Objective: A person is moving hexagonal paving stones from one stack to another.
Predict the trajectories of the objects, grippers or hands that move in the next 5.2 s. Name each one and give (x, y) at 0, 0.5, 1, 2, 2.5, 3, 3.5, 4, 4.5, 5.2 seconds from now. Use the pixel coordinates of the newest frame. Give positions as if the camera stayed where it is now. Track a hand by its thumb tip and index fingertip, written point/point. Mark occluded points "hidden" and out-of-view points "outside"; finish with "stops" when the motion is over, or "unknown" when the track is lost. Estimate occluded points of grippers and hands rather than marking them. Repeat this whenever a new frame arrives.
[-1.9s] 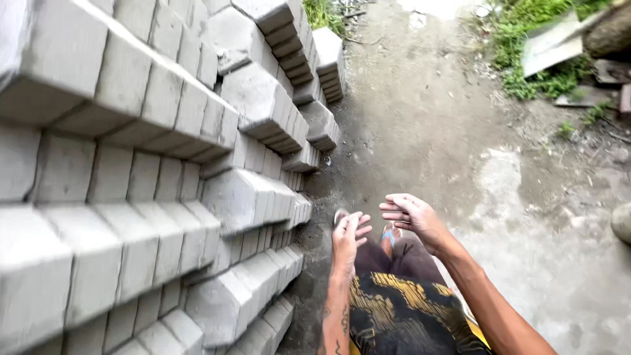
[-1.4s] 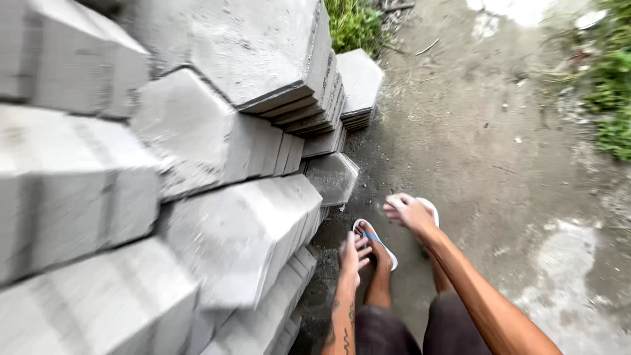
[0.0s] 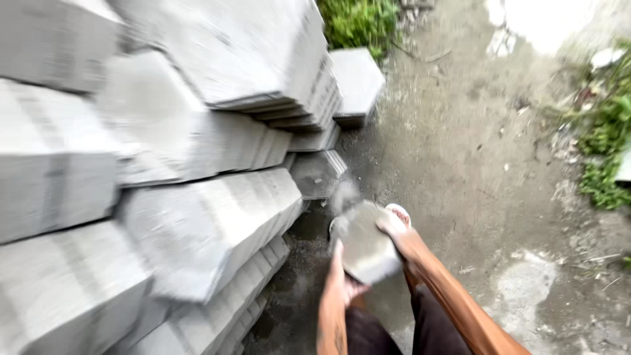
gray hexagonal paving stone: (367, 242) outside outside outside outside outside outside outside outside outside
left hand: (340, 234)/(358, 251) outside outside outside outside outside outside outside outside outside
right hand: (370, 218)/(388, 220) outside outside outside outside outside outside outside outside outside

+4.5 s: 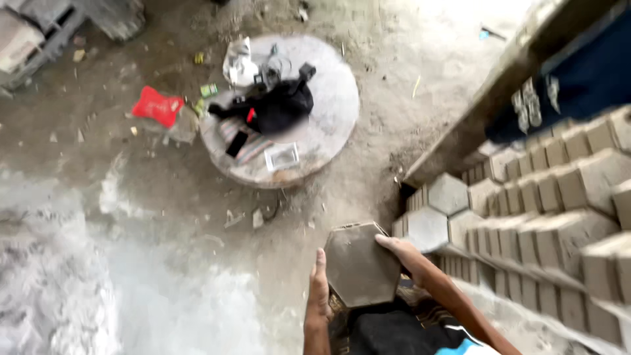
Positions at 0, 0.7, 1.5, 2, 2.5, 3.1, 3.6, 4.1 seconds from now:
gray hexagonal paving stone: (362, 265) (387, 38) outside outside (586, 33) (584, 44) stops
left hand: (322, 248)/(339, 249) (365, 11)/(378, 27) outside outside (585, 15)/(583, 17) (583, 24)/(580, 25) (573, 15)/(563, 25) unknown
right hand: (378, 235)/(373, 248) (408, 22)/(398, 37) outside outside (593, 33)/(577, 54) (588, 51)/(572, 66) (567, 32)/(564, 42) outside

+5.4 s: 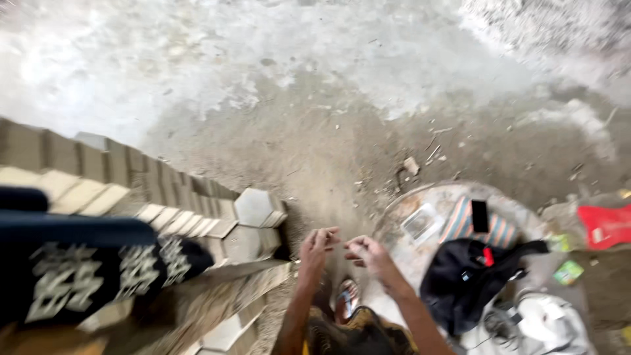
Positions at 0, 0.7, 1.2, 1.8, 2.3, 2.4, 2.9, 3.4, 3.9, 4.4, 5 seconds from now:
left hand: (325, 231)/(336, 230) (223, 57)/(230, 63) (154, 62)/(159, 62) (40, 43)/(45, 43) outside outside outside outside outside outside outside
right hand: (352, 244)/(345, 246) (248, 76)/(247, 83) (174, 70)/(178, 77) outside/(5, 7) outside outside outside outside outside outside outside

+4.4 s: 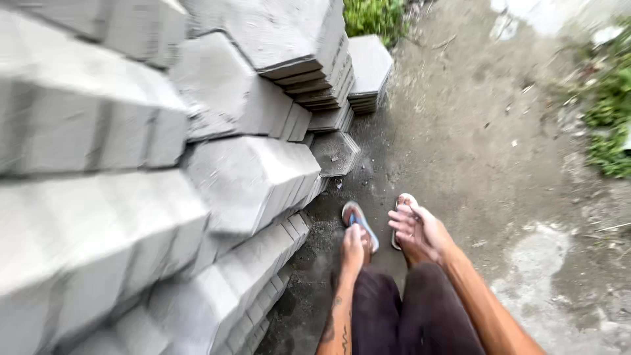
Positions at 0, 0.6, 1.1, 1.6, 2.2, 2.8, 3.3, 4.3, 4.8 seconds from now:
gray hexagonal paving stone: (333, 154) (337, 158) (336, 155) (345, 165) (379, 187) (432, 244) outside outside outside
left hand: (357, 227)/(359, 225) (323, 163)/(330, 171) (317, 164)/(329, 170) (324, 161)/(331, 165) (354, 197)/(360, 191) (396, 260)/(380, 236) outside/(375, 354) outside outside
right hand: (410, 204)/(397, 206) (345, 151)/(352, 137) (350, 137)/(352, 137) (357, 168)/(364, 168) (379, 205)/(380, 192) (452, 224)/(449, 221) (461, 302)/(440, 303) outside outside

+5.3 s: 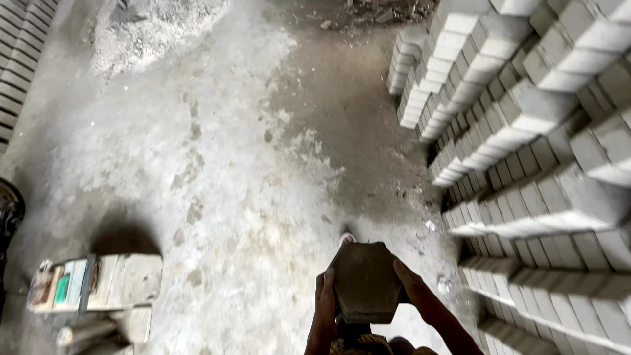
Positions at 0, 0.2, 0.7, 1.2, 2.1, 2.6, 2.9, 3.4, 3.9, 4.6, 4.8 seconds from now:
gray hexagonal paving stone: (367, 278) (356, 196) (341, 99) (332, 36) outside outside outside outside outside outside outside
left hand: (329, 265)/(339, 267) (308, 172)/(324, 176) (297, 49)/(308, 59) outside outside outside outside outside outside outside outside
right hand: (396, 259)/(382, 258) (381, 173)/(370, 175) (359, 51)/(355, 68) outside outside outside outside outside outside outside outside

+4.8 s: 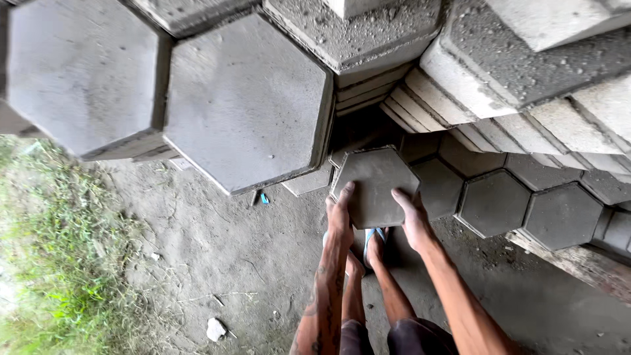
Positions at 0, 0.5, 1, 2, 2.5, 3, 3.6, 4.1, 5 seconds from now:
gray hexagonal paving stone: (376, 187) (363, 173) (369, 151) (367, 125) (367, 125) (367, 125) hidden hidden hidden
left hand: (351, 181)/(343, 190) (348, 167)/(332, 176) (351, 154)/(334, 164) outside outside outside unknown
right hand: (389, 182)/(403, 180) (389, 171)/(377, 177) (387, 149)/(371, 153) outside outside outside outside outside unknown

